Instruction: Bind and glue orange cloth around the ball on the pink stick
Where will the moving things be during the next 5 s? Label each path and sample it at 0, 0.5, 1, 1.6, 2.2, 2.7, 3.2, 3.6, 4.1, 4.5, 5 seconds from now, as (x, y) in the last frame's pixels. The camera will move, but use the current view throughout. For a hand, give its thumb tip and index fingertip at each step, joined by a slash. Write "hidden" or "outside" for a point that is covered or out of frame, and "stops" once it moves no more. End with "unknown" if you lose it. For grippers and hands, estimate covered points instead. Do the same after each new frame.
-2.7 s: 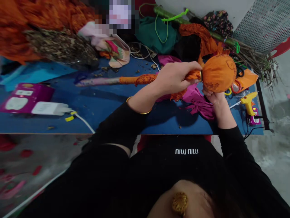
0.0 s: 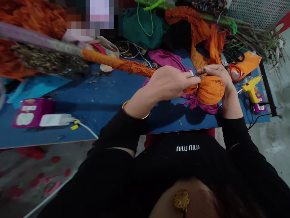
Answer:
pink stick with orange cloth-wrapped ball: (134, 68) (137, 79) (142, 83) (145, 86) (138, 83) (149, 84) (145, 85) (130, 66) (129, 66) (135, 78) (149, 85)
black string: (202, 72) (196, 69) (191, 75) (193, 76) (204, 65) (193, 72) (198, 74) (210, 65) (201, 70) (192, 74) (192, 74)
left hand: (183, 84)/(198, 81) (185, 61)/(186, 51) unknown
right hand: (204, 68)/(202, 73) (199, 66)/(200, 78) (194, 77)/(191, 89) (192, 80)/(191, 89) (213, 67)/(202, 77) (196, 71)/(193, 86) (203, 67)/(196, 79) (224, 52)/(216, 61) unknown

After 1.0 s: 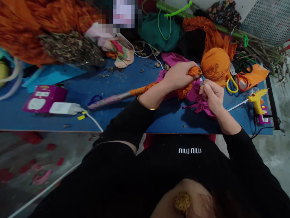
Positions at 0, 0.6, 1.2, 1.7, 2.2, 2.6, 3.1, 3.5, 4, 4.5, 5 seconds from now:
pink stick with orange cloth-wrapped ball: (153, 83) (155, 87) (150, 82) (159, 85) (155, 85) (145, 67) (145, 67) (147, 78) (159, 86) (152, 83) (148, 79)
black string: (203, 82) (204, 82) (216, 74) (204, 79) (208, 82) (220, 74) (211, 77) (203, 81) (204, 81) (214, 75) (215, 76)
right hand: (206, 84)/(200, 95) (203, 86)/(200, 94) (226, 77)/(213, 85) (208, 79)/(202, 92) (216, 76)/(206, 86) (236, 64)/(226, 71) unknown

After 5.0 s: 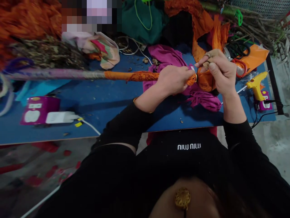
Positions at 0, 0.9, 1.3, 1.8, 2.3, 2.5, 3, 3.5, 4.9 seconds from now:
pink stick with orange cloth-wrapped ball: (135, 76) (135, 66) (133, 62) (125, 66) (98, 53) (98, 52) (102, 55) (93, 58) (120, 59)
black string: (203, 62) (207, 63) (213, 58) (203, 60) (168, 20) (174, 29) (166, 24) (227, 22) (168, 16)
left hand: (185, 81)/(193, 75) (191, 77)/(199, 77) (183, 75)/(194, 73) (179, 50)/(180, 37) (151, 6)/outside (150, 7)/outside (157, 13)/outside (150, 2)/outside (172, 27)/(169, 19)
right hand: (211, 62)/(199, 73) (206, 57)/(207, 70) (230, 41)/(226, 58) (209, 56)/(211, 64) (158, 15)/(171, 41) (173, 30)/(180, 45) (156, 34)/(166, 46) (270, 3)/outside (174, 8)/(164, 38)

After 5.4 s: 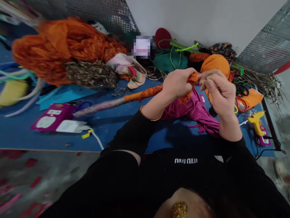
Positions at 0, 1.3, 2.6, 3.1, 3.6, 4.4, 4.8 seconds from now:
pink stick with orange cloth-wrapped ball: (152, 91) (145, 89) (142, 78) (151, 81) (143, 80) (147, 81) (152, 82)
black string: (205, 78) (220, 74) (213, 73) (201, 80) stops
left hand: (193, 82)/(197, 78) (189, 85)/(194, 80) (195, 89)/(202, 89) (193, 82)/(200, 76) (190, 76)/(200, 67) (188, 76)/(202, 67) (190, 71)/(197, 59)
right hand: (205, 79)/(199, 91) (222, 69)/(213, 82) (212, 69)/(210, 81) (231, 62)/(230, 72) unknown

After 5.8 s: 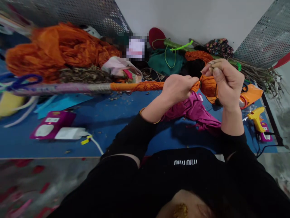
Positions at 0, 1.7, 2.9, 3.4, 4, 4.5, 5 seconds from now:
pink stick with orange cloth-wrapped ball: (140, 87) (139, 81) (131, 78) (144, 86) (150, 90) (149, 93) (149, 94)
black string: (209, 68) (209, 68) (187, 71) (197, 78) (198, 82) (212, 79) (214, 81)
left hand: (188, 88)/(194, 83) (192, 87)/(200, 87) (179, 65)/(182, 55) (186, 73)/(189, 64) (189, 74)/(191, 69) (186, 73)/(185, 77) (187, 74)/(184, 78)
right hand: (213, 69)/(205, 79) (208, 64)/(206, 76) (184, 80)/(186, 86) (205, 79)/(195, 88) (203, 78)/(196, 93) (217, 75)/(206, 88) (222, 69)/(211, 82)

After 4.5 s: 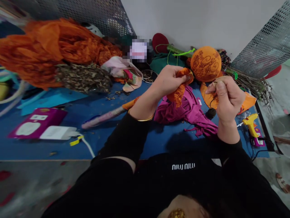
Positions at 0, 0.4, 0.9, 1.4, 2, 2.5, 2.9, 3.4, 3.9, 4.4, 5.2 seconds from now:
pink stick with orange cloth-wrapped ball: (150, 94) (151, 96) (150, 98) (144, 102) (139, 90) (142, 89) (139, 85) (137, 78) (144, 85) (147, 91) (153, 92)
black string: (214, 86) (216, 88) (208, 86) (207, 79) (204, 81) (208, 78) (212, 77) (228, 75) (215, 78) (193, 82) (199, 86)
left hand: (188, 78)/(187, 82) (188, 80)/(185, 83) (189, 81)/(188, 85) (192, 88)/(188, 91) (191, 95)/(196, 94) (194, 92)/(202, 90) (191, 90)/(198, 88) (184, 89)/(194, 85) (189, 77)/(192, 68) (191, 70)/(192, 67) (190, 78)/(192, 73)
right hand: (220, 83)/(208, 93) (224, 78)/(213, 88) (213, 84)/(202, 95) (214, 77)/(204, 86) (207, 72)/(200, 81) (208, 74)/(202, 84) (219, 70)/(210, 81) (235, 67)/(230, 74) unknown

